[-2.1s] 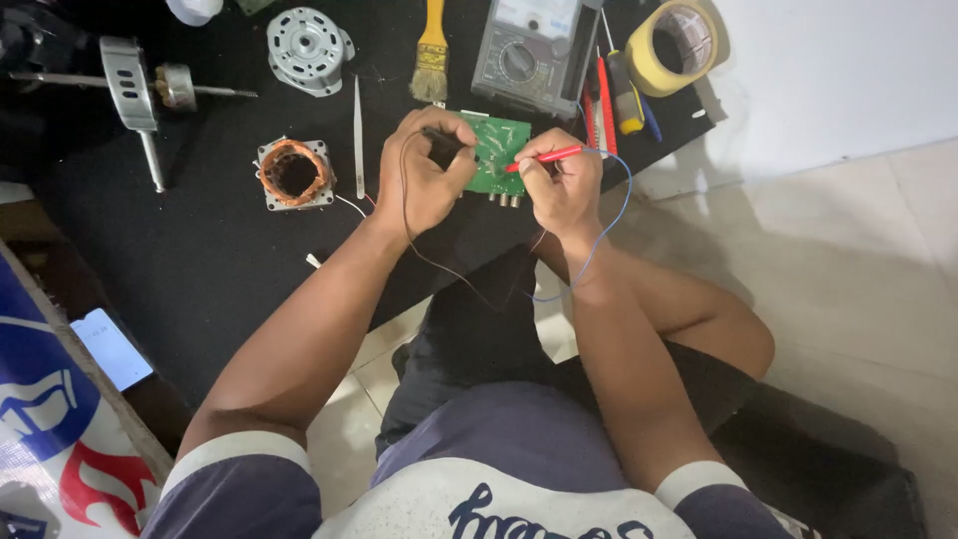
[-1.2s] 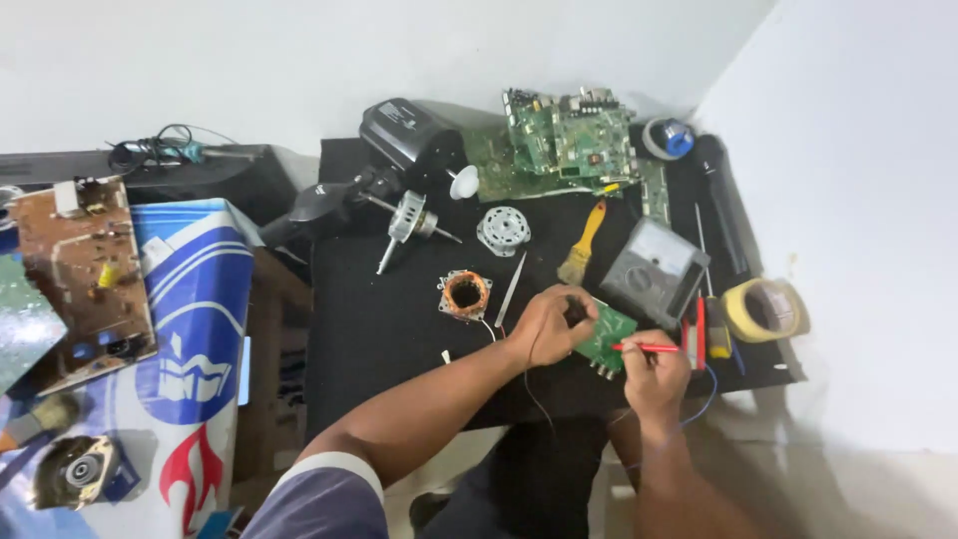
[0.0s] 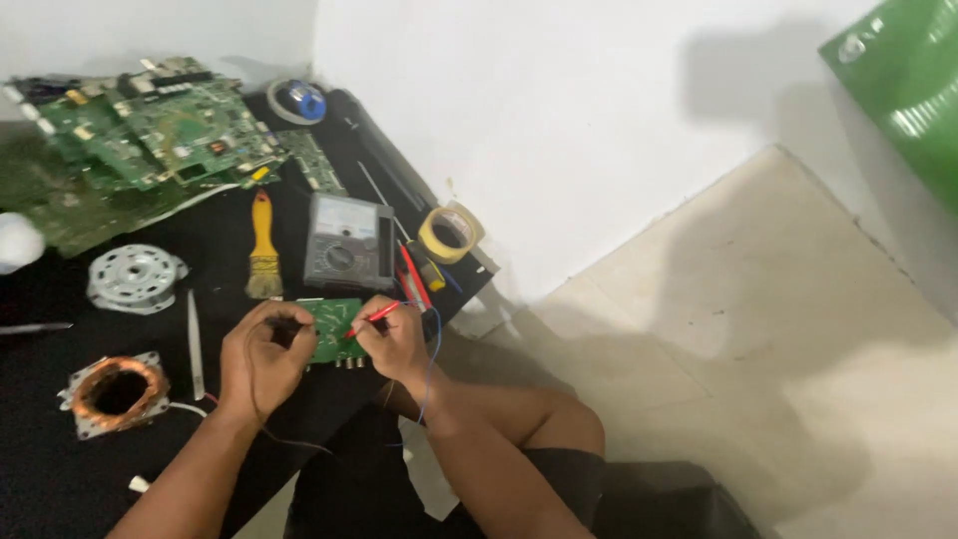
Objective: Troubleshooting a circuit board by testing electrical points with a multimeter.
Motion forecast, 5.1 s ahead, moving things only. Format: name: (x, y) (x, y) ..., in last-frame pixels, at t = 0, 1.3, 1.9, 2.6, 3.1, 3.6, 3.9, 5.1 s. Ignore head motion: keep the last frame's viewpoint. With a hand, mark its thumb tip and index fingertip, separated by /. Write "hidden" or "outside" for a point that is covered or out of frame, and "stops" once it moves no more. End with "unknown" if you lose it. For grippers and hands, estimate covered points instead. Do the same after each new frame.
red multimeter probe: (376, 316) (381, 315) (380, 314) (387, 308) (378, 312) (384, 306) (384, 304) (356, 310)
black multimeter probe: (287, 322) (290, 319) (285, 315) (275, 305) (280, 306) (279, 306) (277, 305) hidden
left hand: (306, 331)/(309, 326) (308, 320)/(307, 314) (305, 320)/(305, 313) (296, 308)/(297, 302) (299, 303)/(298, 301) (302, 306)/(300, 302) (297, 306)/(297, 301) (274, 316)/(266, 307)
right hand: (356, 324)/(357, 328) (363, 326)/(361, 326) (363, 324)/(360, 325) (370, 314)/(366, 309) (361, 316)/(358, 313) (368, 310)/(364, 305) (369, 307)/(364, 303) (345, 313)/(338, 309)

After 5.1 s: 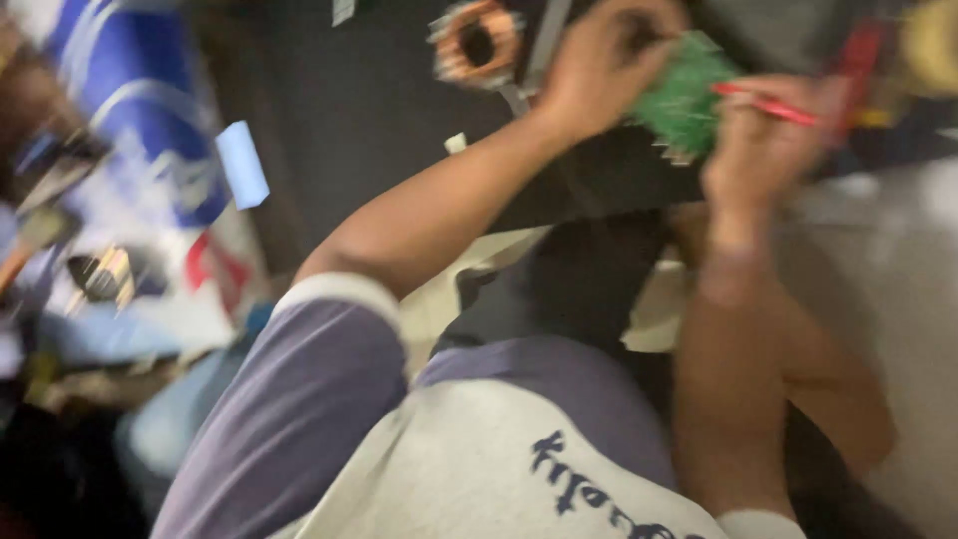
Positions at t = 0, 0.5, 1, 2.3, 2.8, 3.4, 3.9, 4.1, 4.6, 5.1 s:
black multimeter probe: hidden (637, 29) (655, 16) (666, 17) (655, 23) stops
left hand: (667, 55)/(670, 36) (665, 35)/(668, 18) (677, 42)/(685, 22) (686, 43)/(694, 29) (687, 54)/(686, 43) (693, 54)/(694, 47) (692, 49)/(694, 41) (690, 46)/(688, 41) stops

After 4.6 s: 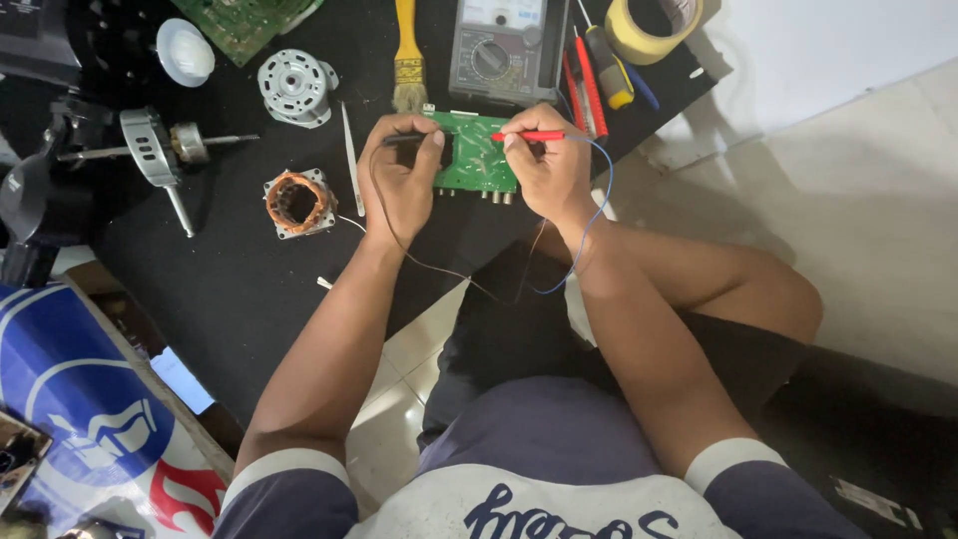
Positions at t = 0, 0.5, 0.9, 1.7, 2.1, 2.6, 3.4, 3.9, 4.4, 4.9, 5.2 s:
black multimeter probe: (406, 138) (401, 138) (401, 138) (407, 137) (425, 145) (432, 146) stops
left hand: (435, 137)/(430, 135) (434, 136)/(430, 134) (430, 141)/(426, 128) (433, 140)/(432, 131) (452, 153)/(450, 144) (460, 155)/(458, 143) (464, 149)/(460, 146) stops
right hand: (507, 138)/(502, 134) (506, 137)/(500, 135) (521, 125)/(520, 116) (511, 138)/(511, 128) (511, 142)/(510, 131) (510, 144)/(508, 132) (503, 139)/(496, 131) (508, 140)/(500, 134) (511, 142)/(504, 137) stops

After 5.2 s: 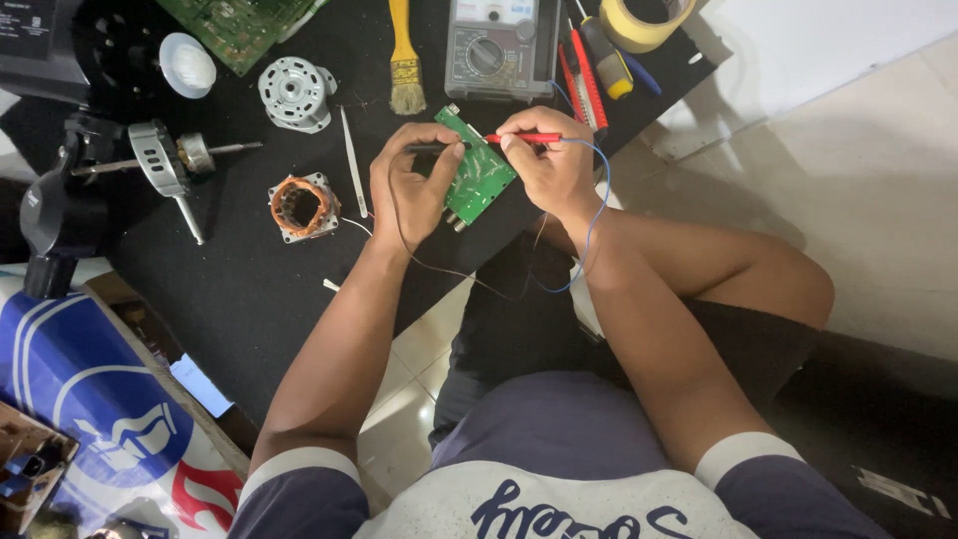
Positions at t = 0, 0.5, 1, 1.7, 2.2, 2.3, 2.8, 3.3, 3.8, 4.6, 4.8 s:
black multimeter probe: (427, 147) (425, 148) (425, 149) (414, 145) (408, 140) (408, 139) (417, 145) (433, 166) (442, 173) (424, 155) (418, 153)
left hand: (457, 147)/(453, 144) (457, 146)/(452, 143) (455, 147)/(451, 144) (448, 144)/(443, 139) (438, 132)/(434, 129) (439, 131)/(435, 128) (446, 137)/(443, 130) (457, 155)/(457, 144) (463, 163)/(465, 154) (453, 149)/(453, 140) (446, 144)/(444, 135)

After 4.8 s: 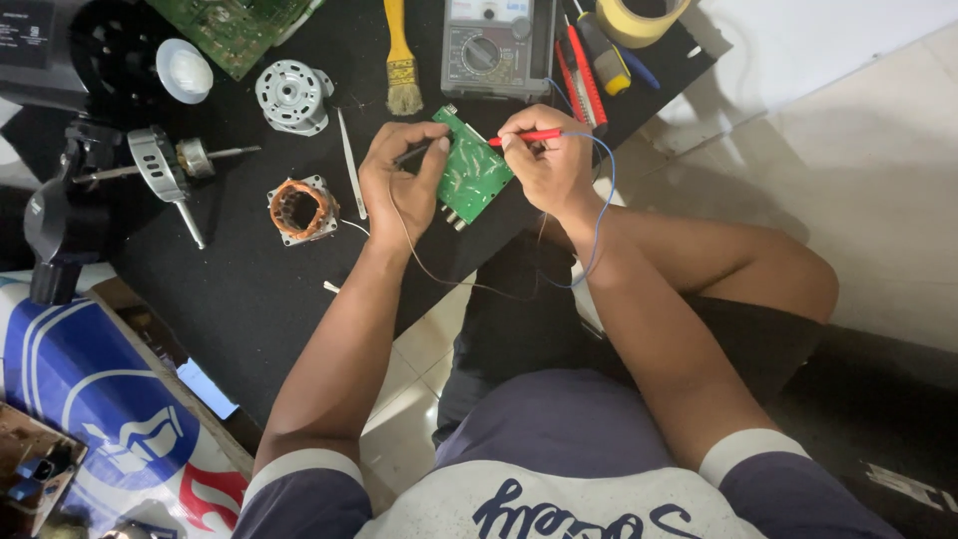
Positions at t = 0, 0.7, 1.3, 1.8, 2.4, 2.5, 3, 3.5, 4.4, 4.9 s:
red multimeter probe: (527, 136) (525, 136) (520, 138) (499, 146) (503, 143) (504, 147) (516, 139) (515, 138) (523, 132) (525, 134)
right hand: (506, 137)/(500, 138) (508, 136)/(500, 138) (500, 140)/(494, 137) (479, 150)/(475, 138) (484, 148)/(480, 138) (480, 153)/(476, 140) (490, 140)/(489, 131) (490, 140)/(488, 134) (503, 141)/(503, 126) (508, 141)/(506, 129)

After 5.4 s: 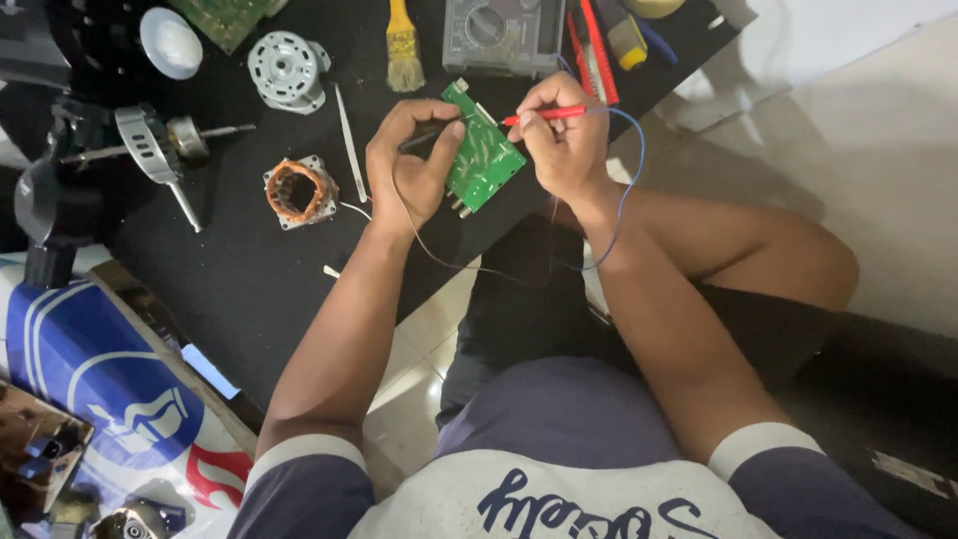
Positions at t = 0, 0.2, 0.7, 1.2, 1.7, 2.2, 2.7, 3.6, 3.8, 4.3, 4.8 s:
right hand: (528, 117)/(528, 116) (527, 116)/(525, 117) (524, 118)/(519, 115) (507, 113)/(510, 105) (509, 115)/(506, 110) (521, 120)/(516, 118) (510, 117)/(508, 114) (523, 121)/(519, 128) (525, 123)/(523, 131) (512, 115)/(509, 114) (516, 115)/(513, 115)

